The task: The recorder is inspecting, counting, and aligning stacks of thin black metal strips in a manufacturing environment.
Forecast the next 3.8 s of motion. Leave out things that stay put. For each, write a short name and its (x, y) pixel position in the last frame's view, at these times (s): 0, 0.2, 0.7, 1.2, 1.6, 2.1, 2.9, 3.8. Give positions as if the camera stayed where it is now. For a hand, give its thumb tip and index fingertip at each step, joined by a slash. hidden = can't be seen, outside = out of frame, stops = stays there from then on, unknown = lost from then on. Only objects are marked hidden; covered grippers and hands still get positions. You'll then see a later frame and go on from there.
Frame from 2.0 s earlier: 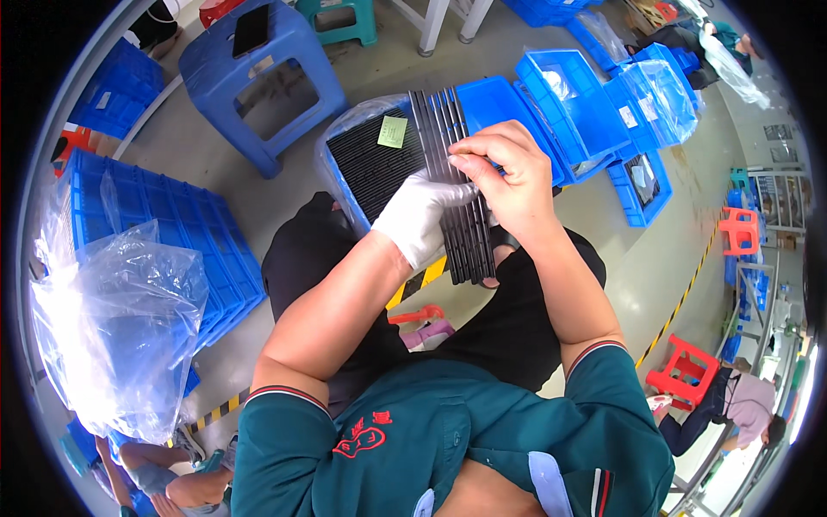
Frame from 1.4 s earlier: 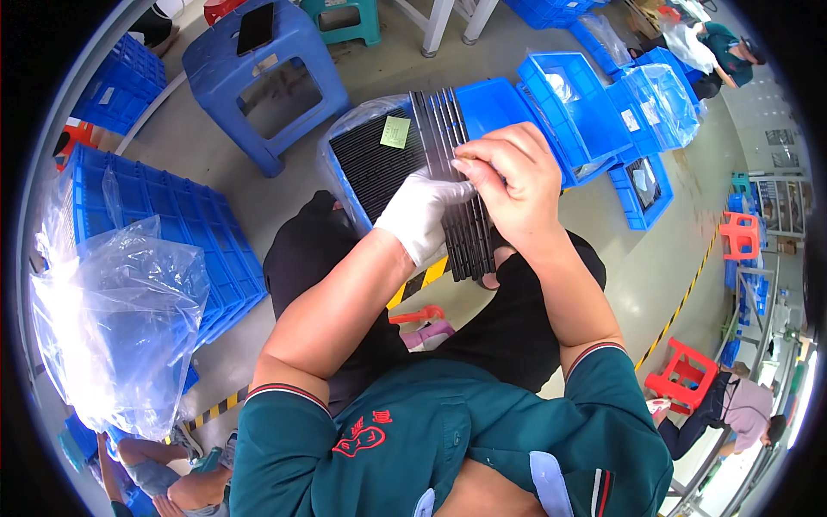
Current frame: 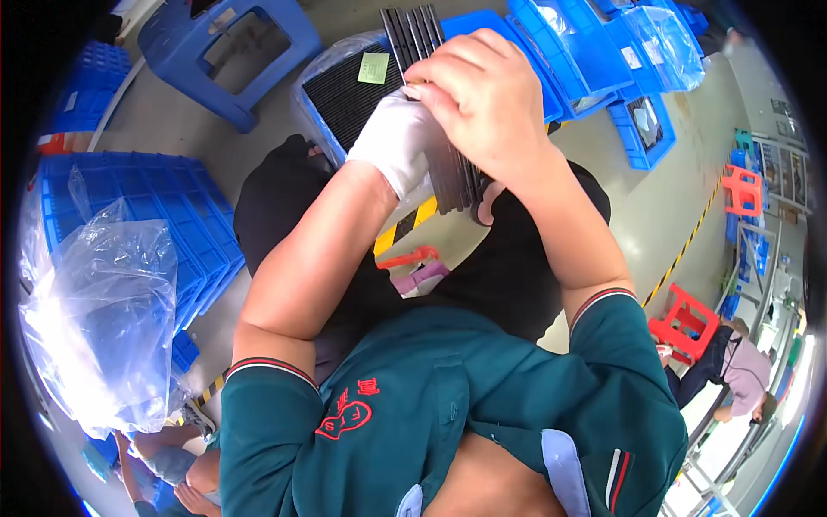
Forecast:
bundle of thin black strips: (433, 110) (440, 113) (374, 65) (375, 60) (381, 76) (386, 79) (395, 82) (392, 81)
left hand: (454, 129)/(458, 116) (460, 113)/(468, 100) (378, 31)/(372, 17) (371, 28)/(380, 18) (383, 43)/(394, 32) (392, 50)/(401, 40) (397, 54)/(409, 48) (399, 52)/(411, 46)
right hand: (422, 88)/(417, 76) (422, 87)/(420, 76) (500, 34)/(488, 35) (480, 35)/(465, 38) (448, 59)/(452, 53) (444, 71)/(448, 60) (437, 78)/(445, 71) (433, 83)/(437, 73)

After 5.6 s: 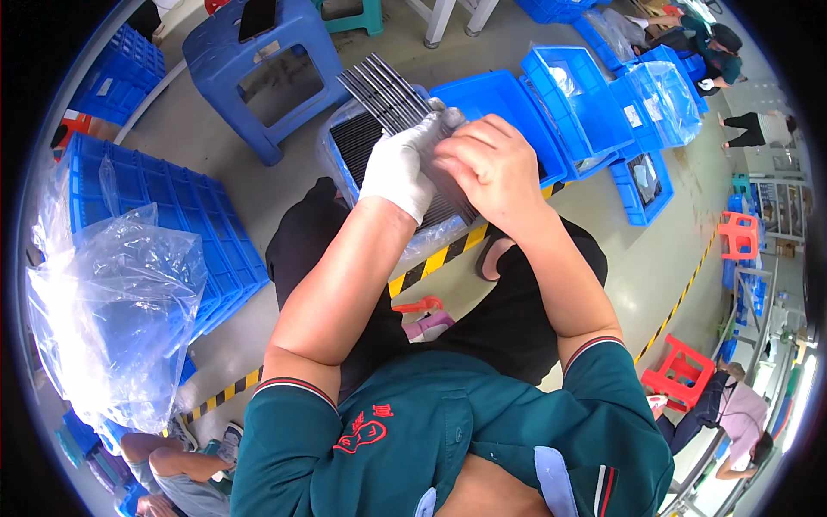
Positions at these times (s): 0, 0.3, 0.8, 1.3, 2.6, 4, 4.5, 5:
bundle of thin black strips: (416, 138) (417, 137) (415, 135) (417, 135) (412, 140) (497, 162) (501, 172) (496, 163)
small thin metal hand tool: hidden hidden hidden hidden hidden (588, 272) (596, 254) (597, 252)
left hand: (431, 111)/(436, 107) (431, 106)/(439, 104) (432, 109)/(440, 105) (433, 107)/(442, 103) (427, 111)/(433, 107) (510, 166)/(507, 166) (508, 170)/(504, 169) (507, 171)/(506, 159)
right hand: (442, 161)/(447, 149) (455, 149)/(457, 139) (445, 156)/(447, 147) (447, 153)/(452, 143) (438, 164)/(442, 154) (585, 286)/(598, 265) (599, 264)/(603, 250) (603, 261)/(605, 250)

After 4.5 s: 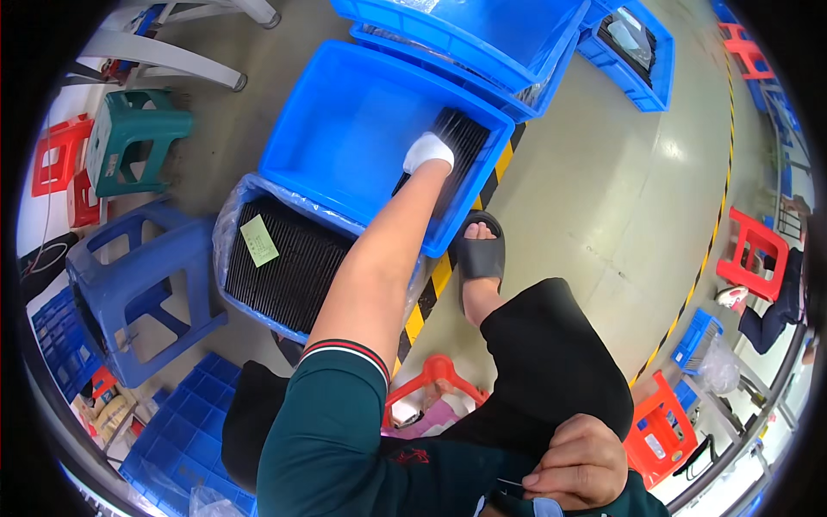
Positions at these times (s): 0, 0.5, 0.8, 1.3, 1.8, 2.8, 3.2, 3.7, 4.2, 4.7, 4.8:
bundle of thin black strips: (430, 153) (415, 150) stops
bundle of thin black strips: hidden hidden hidden hidden hidden (312, 269) (311, 313) (306, 461) outside (272, 319) (293, 301)
small thin metal hand tool: (517, 485) (518, 481) (517, 485) (495, 506) (462, 507) (457, 510) (444, 495) (438, 463) (311, 515) (353, 444) (357, 468)
left hand: (435, 150)/(431, 147) (433, 153)/(422, 138) (433, 157)/(425, 136) (372, 279)/(362, 270) (317, 292)/(295, 265) (297, 272)/(294, 272) (316, 310)/(322, 293) (278, 463)/(280, 440) outside (293, 318)/(293, 304) (313, 305)/(312, 292)
right hand: (522, 497)/(529, 480) (527, 494)/(536, 475) (524, 498)/(533, 479) (490, 514)/(497, 503) (460, 513)/(464, 504) outside/(457, 508) (450, 494)/(449, 497) (453, 474)/(444, 455) outside/(317, 516) (370, 472)/(359, 430) (375, 499)/(366, 458)

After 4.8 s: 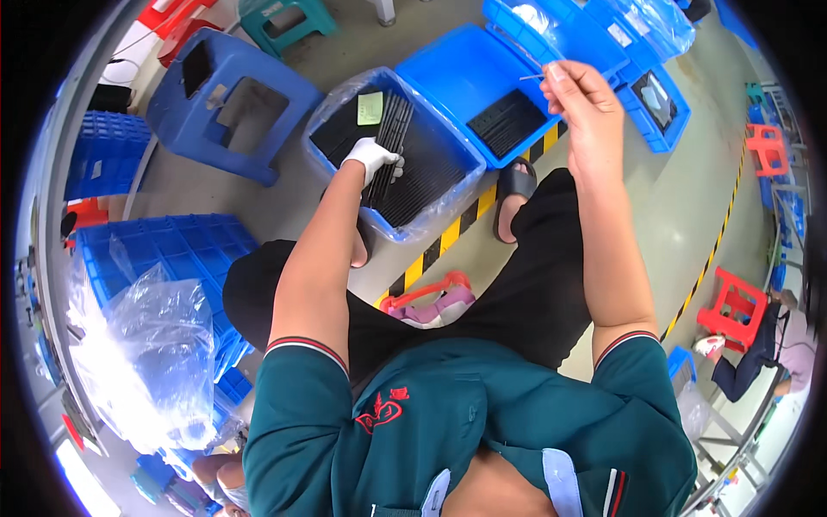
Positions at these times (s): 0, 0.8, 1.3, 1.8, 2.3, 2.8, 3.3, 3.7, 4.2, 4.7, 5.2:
bundle of thin black strips: (388, 150) (384, 150) (360, 123) (372, 131) (405, 170) (433, 174) (441, 175) (442, 174) (438, 169) (437, 168) (429, 160)
small thin metal hand tool: (539, 76) (523, 103) (497, 87) (472, 73) (444, 40) (439, 50) (434, 60) (430, 68) hidden hidden hidden
left hand: (403, 159)/(405, 152) (380, 144)/(380, 151) (368, 133)/(369, 131) (385, 120)/(404, 101) (418, 161)/(449, 145) (449, 174)/(474, 160) (459, 177)/(483, 164) (462, 180)/(485, 165) (457, 172)/(479, 156) (454, 169)/(478, 153) (448, 163)/(468, 142)
right hand: (556, 71)/(548, 69) (525, 105)/(528, 98) (508, 93)/(508, 90) (482, 57)/(477, 58) (452, 33)/(441, 29) (402, 87)/(398, 72) (407, 90)/(409, 75) (404, 88)/(404, 69) (414, 84)/(410, 66) stops

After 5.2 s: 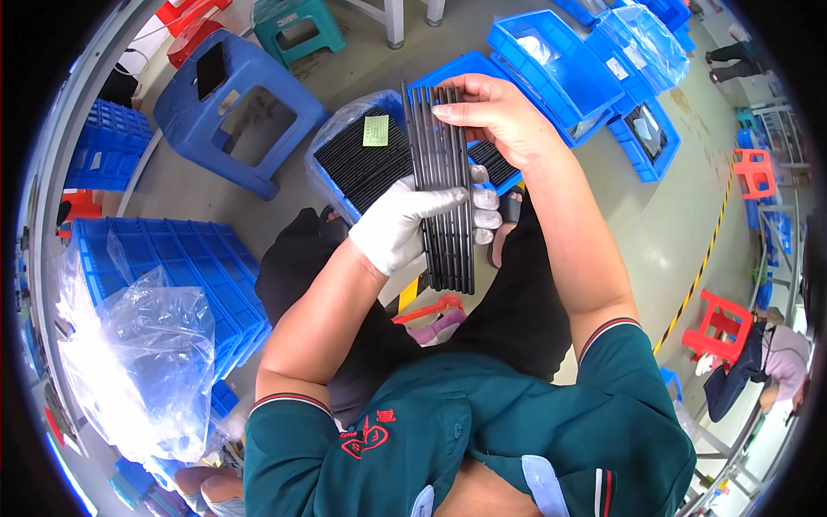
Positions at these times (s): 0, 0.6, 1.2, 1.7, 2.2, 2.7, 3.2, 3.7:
bundle of thin black strips: (442, 187) (437, 185) (436, 185) (431, 178) (405, 170) stops
small thin metal hand tool: hidden hidden hidden hidden (440, 126) (431, 131) (424, 140) hidden
left hand: (463, 191)/(479, 172) (456, 190)/(474, 168) (456, 189)/(471, 167) (452, 170)/(467, 156) (431, 163)/(442, 148) (433, 164)/(442, 148) (431, 162)/(438, 147) (428, 164)/(434, 152)
right hand: (436, 108)/(431, 94) (436, 107)/(431, 96) (434, 106)/(435, 98) (435, 90)/(430, 85) (451, 111)/(440, 102) (436, 131)/(431, 114) (427, 137)/(434, 125) (411, 152)/(420, 141)

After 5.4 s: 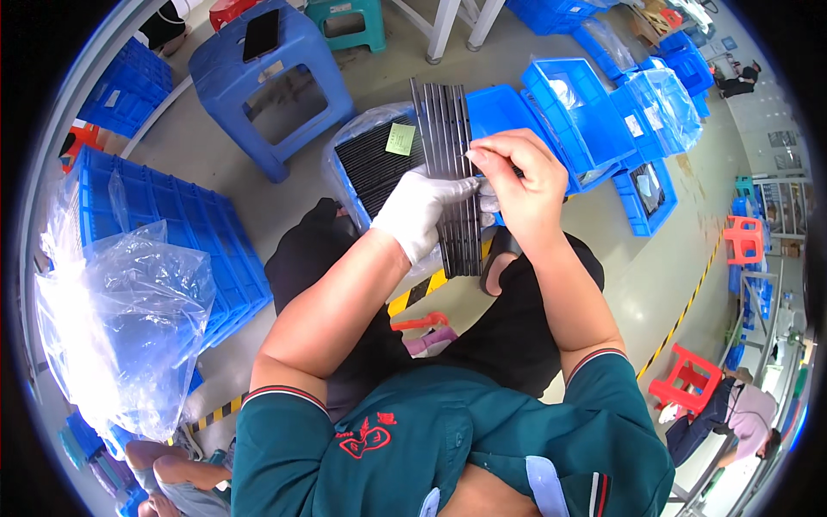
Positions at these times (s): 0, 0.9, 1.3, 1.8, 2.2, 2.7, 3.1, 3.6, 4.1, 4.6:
bundle of thin black strips: (451, 180) (453, 181) (454, 181) (454, 182) (456, 182) (460, 184) (464, 185) (464, 193) stops
left hand: (473, 179)/(480, 165) (474, 183)/(479, 168) (476, 185)/(482, 167) (473, 189)/(479, 175) (479, 185)/(485, 169) (478, 188)/(485, 174) (476, 197)/(483, 181) (484, 201)/(489, 182) (479, 198)/(482, 183) (479, 194)/(481, 180)
right hand: (472, 154)/(479, 147) (467, 158)/(476, 151) (463, 160)/(472, 151) (458, 167)/(465, 157) (469, 159)/(479, 154) (463, 166)/(472, 158) (454, 172)/(462, 164) (463, 154)/(473, 150) (452, 172)/(463, 167) (450, 174)/(460, 167)

